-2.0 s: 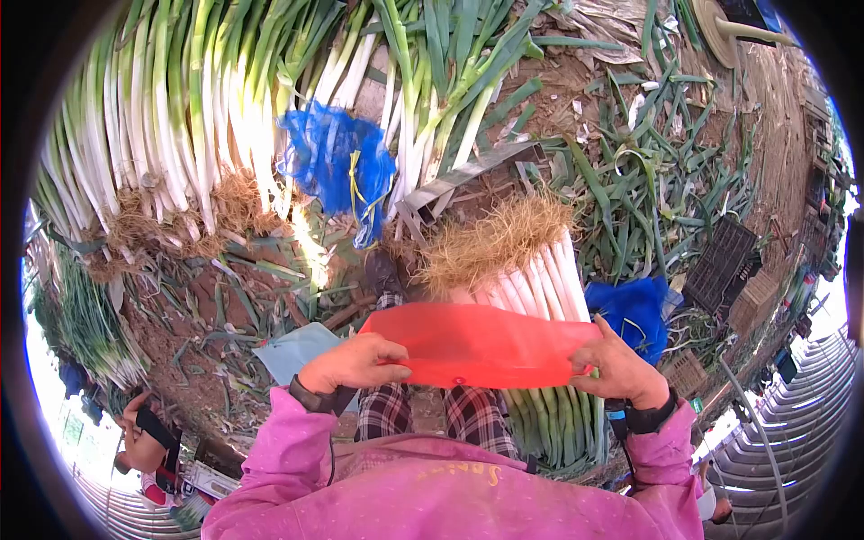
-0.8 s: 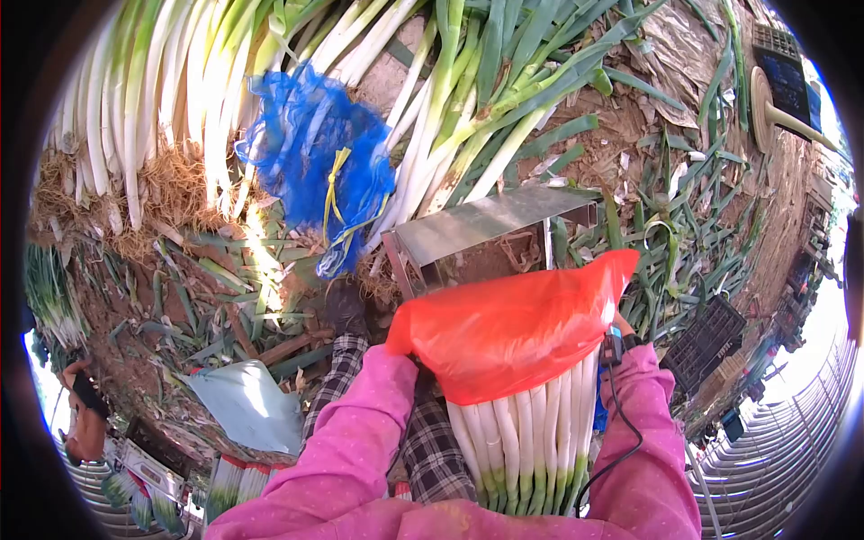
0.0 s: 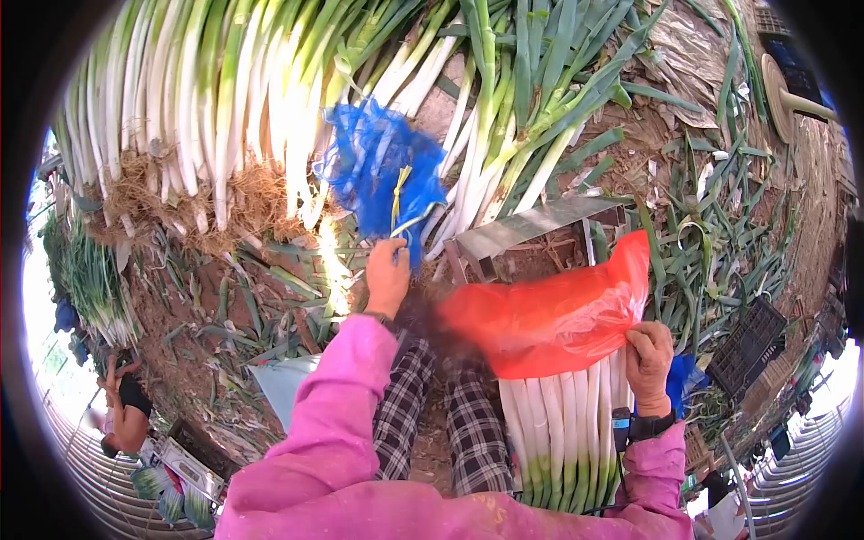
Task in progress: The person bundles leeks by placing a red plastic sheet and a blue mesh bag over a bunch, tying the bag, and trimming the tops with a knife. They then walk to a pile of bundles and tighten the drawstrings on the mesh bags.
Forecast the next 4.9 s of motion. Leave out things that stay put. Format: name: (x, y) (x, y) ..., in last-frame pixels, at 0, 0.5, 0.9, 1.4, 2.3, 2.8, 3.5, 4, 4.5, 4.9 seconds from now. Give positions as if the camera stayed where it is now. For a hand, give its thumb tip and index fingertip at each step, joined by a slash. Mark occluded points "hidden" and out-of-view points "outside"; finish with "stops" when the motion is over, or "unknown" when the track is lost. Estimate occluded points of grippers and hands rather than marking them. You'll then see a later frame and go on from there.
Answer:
red plastic sheet: (553, 319) (596, 321) stops
blue mesh bag with yellow drawstring: (383, 173) (323, 377) outside hidden hidden outside outside outside outside outside
left hand: (404, 256)/(401, 243) outside unknown
right hand: (630, 344)/(632, 336) outside/(386, 528) unknown

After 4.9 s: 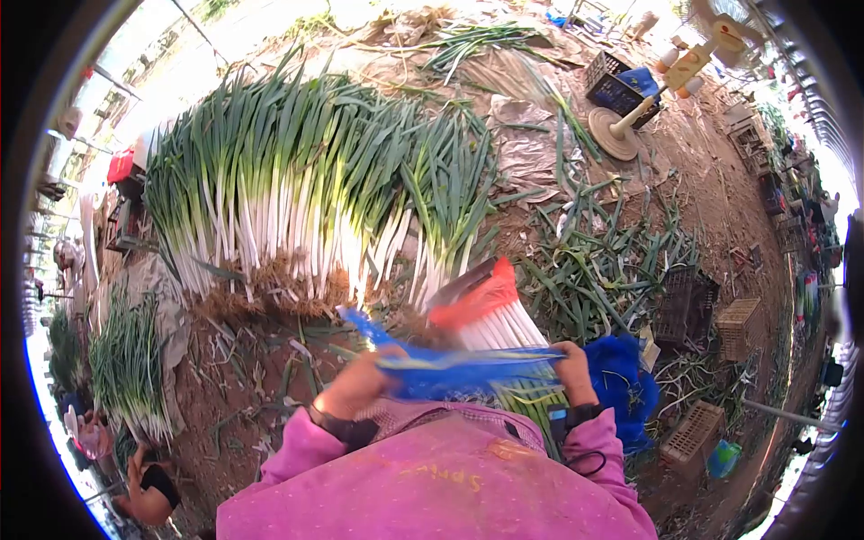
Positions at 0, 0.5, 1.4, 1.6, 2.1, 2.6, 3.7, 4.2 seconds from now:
blue mesh bag with yellow drawstring: (466, 370) (429, 378) (397, 254) (457, 274) (472, 303) (475, 306) (486, 334) (489, 344)
bunch of leeks: (517, 364) (517, 364) (517, 364) (517, 364) (517, 364) (517, 364) (520, 410) (520, 411)
left hand: (404, 374)/(408, 365) (342, 336)/(352, 335) (357, 280)/(353, 270) (432, 306)/(433, 301) (452, 305)/(455, 310) (450, 323)/(450, 322) (471, 358)/(469, 348) (474, 370)/(482, 362)
right hand: (549, 355)/(551, 348) (504, 379)/(510, 372) (455, 212)/(451, 204) (493, 260)/(492, 256) (502, 282)/(510, 287) (516, 287)/(515, 286) (534, 318)/(533, 314) (555, 349)/(549, 348)

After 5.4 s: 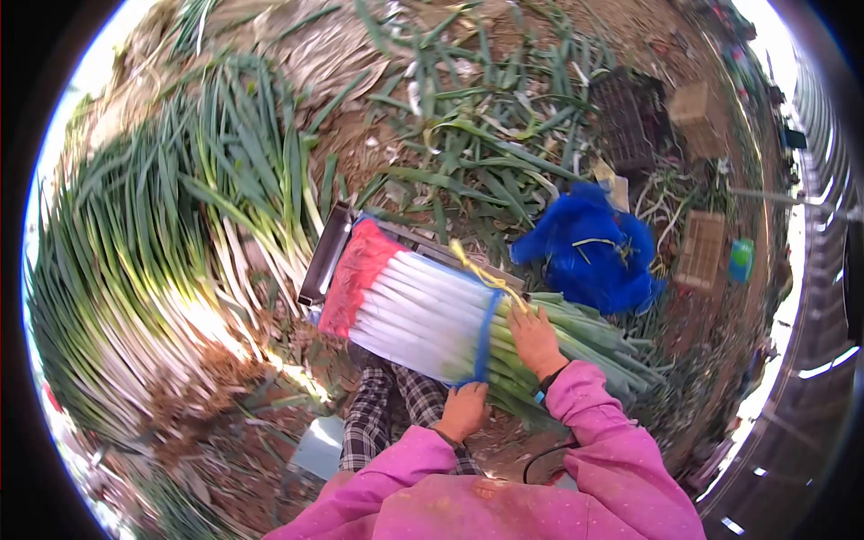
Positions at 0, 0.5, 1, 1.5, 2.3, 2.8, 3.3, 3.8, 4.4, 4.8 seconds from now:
blue mesh bag with yellow drawstring: (409, 308) (412, 306) (414, 313) (390, 293) stops
left hand: (488, 408)/(486, 389) (439, 460)/(433, 448) (284, 500)/(278, 486) (316, 531)/(306, 521) (577, 513)/(566, 506) (623, 444)/(616, 440) (679, 413)/(672, 410) (727, 392)/(722, 391) (728, 379)/(723, 381) (736, 374)/(732, 379)
right hand: (517, 330)/(512, 313) (538, 408)/(538, 404) (572, 447)/(570, 433) (494, 481)/(492, 464) (586, 528)/(584, 522) (604, 501)/(600, 499) (682, 444)/(677, 442) (730, 369)/(728, 368) (738, 286)/(736, 282) (724, 267)/(723, 263)

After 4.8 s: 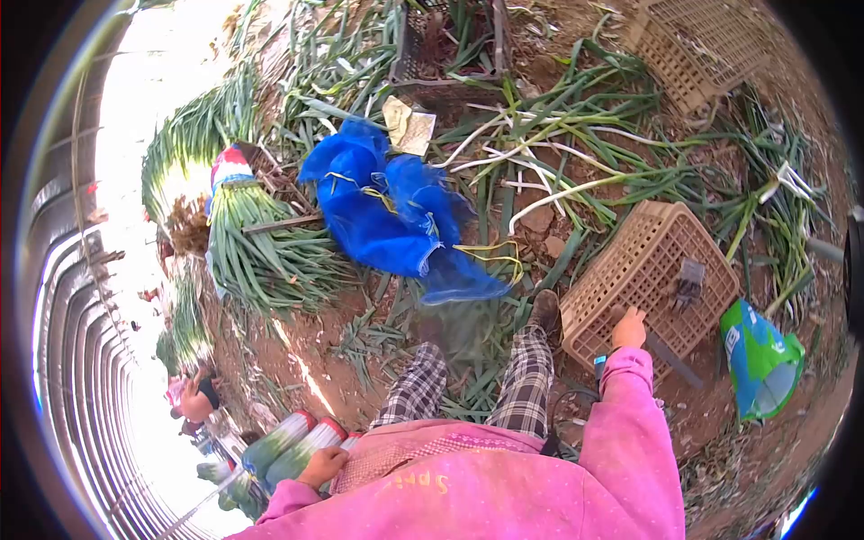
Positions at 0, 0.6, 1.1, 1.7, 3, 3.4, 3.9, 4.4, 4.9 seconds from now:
long knife with wooden handle: (657, 347) (659, 366) (624, 419) (512, 441) (658, 350) (399, 342) (211, 378) (199, 388) (217, 366)
left hand: (345, 456)/(347, 458) (374, 438)/(373, 437) (348, 447)/(349, 446) (300, 419)/(306, 418) (335, 464)/(338, 461) (315, 476)/(319, 472) (186, 408)/(193, 394) (189, 412)/(189, 401) (219, 400)/(219, 396)
right hand: (627, 322)/(631, 314) (658, 366)/(663, 363) (625, 435)/(626, 424) (486, 476)/(493, 471) (646, 411)/(653, 397) (341, 387)/(317, 375) (186, 423)/(174, 419) (180, 414)/(174, 414) (164, 374)/(161, 373)

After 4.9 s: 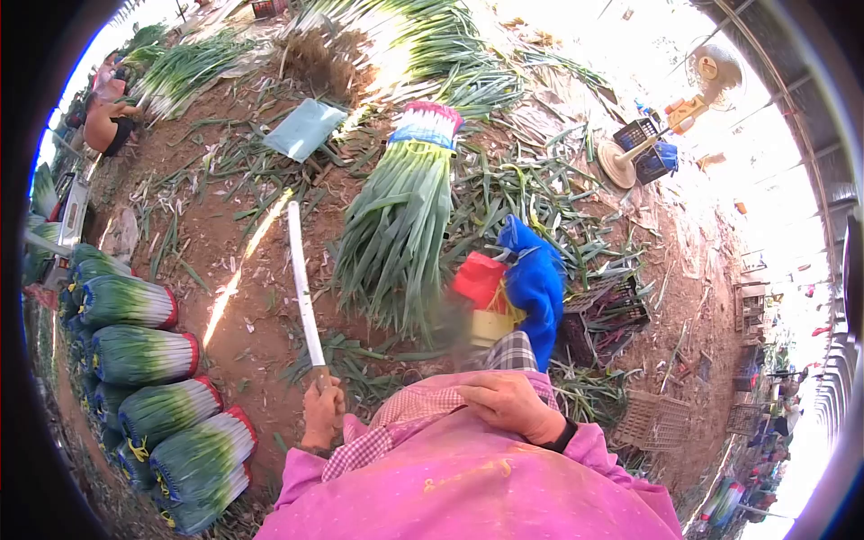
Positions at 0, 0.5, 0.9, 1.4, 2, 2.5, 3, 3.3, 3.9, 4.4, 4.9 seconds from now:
long knife with wooden handle: (306, 304) (353, 258) (331, 271) (389, 202) (396, 216) (360, 273) (388, 235) (377, 230) (357, 218) (357, 221) (364, 219)
left hand: (336, 389)/(336, 383) (382, 341)/(377, 339) (402, 340)/(400, 341) (460, 204)/(459, 209) (422, 213)/(424, 218) (396, 244)/(400, 246) (405, 233)/(404, 243) (422, 231)/(423, 240) (400, 219)/(382, 228) (373, 223)/(366, 226) (392, 220)/(384, 228)
right hand: (475, 403)/(463, 391) (508, 264)/(500, 259) (506, 230)/(492, 218) (420, 172)/(376, 167) (410, 190)/(367, 199) (403, 220)/(366, 221) (405, 212)/(365, 212) (406, 208)/(364, 202) (399, 212)/(359, 213) (393, 215)/(361, 214) (380, 213)/(363, 220)

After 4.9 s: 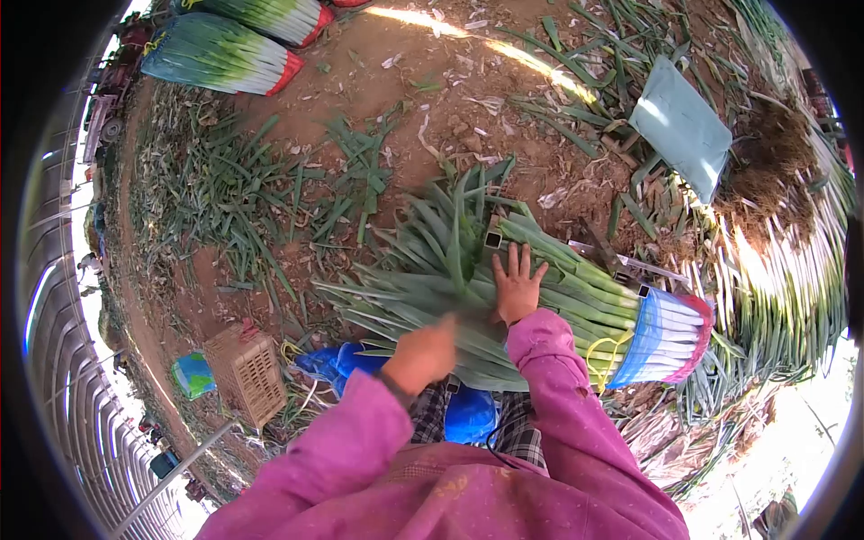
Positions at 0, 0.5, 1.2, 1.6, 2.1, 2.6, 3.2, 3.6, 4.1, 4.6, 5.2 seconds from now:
long knife with wooden handle: (470, 283) (464, 303) (458, 325) (431, 373) (442, 345) (396, 327) (280, 407) (227, 435) (178, 410) (169, 389) (176, 375)
left hand: (448, 347)/(445, 324) (431, 374)/(439, 358) (434, 381)/(441, 359) (412, 423)/(421, 391) (423, 378)/(427, 355) (385, 362)/(380, 351) (286, 447)/(289, 444) (235, 456)/(251, 460) (180, 417)/(180, 416) (177, 398)/(178, 397) (202, 401)/(203, 405)
right hand: (505, 290)/(497, 256) (497, 314)/(497, 257) (488, 345)/(486, 303) (483, 350)/(484, 301) (477, 354)/(483, 300) (469, 370)/(475, 310) (462, 412)/(487, 368) (402, 395)/(426, 368) (278, 285)/(290, 274) (179, 274)/(185, 271) (186, 365)/(195, 351)

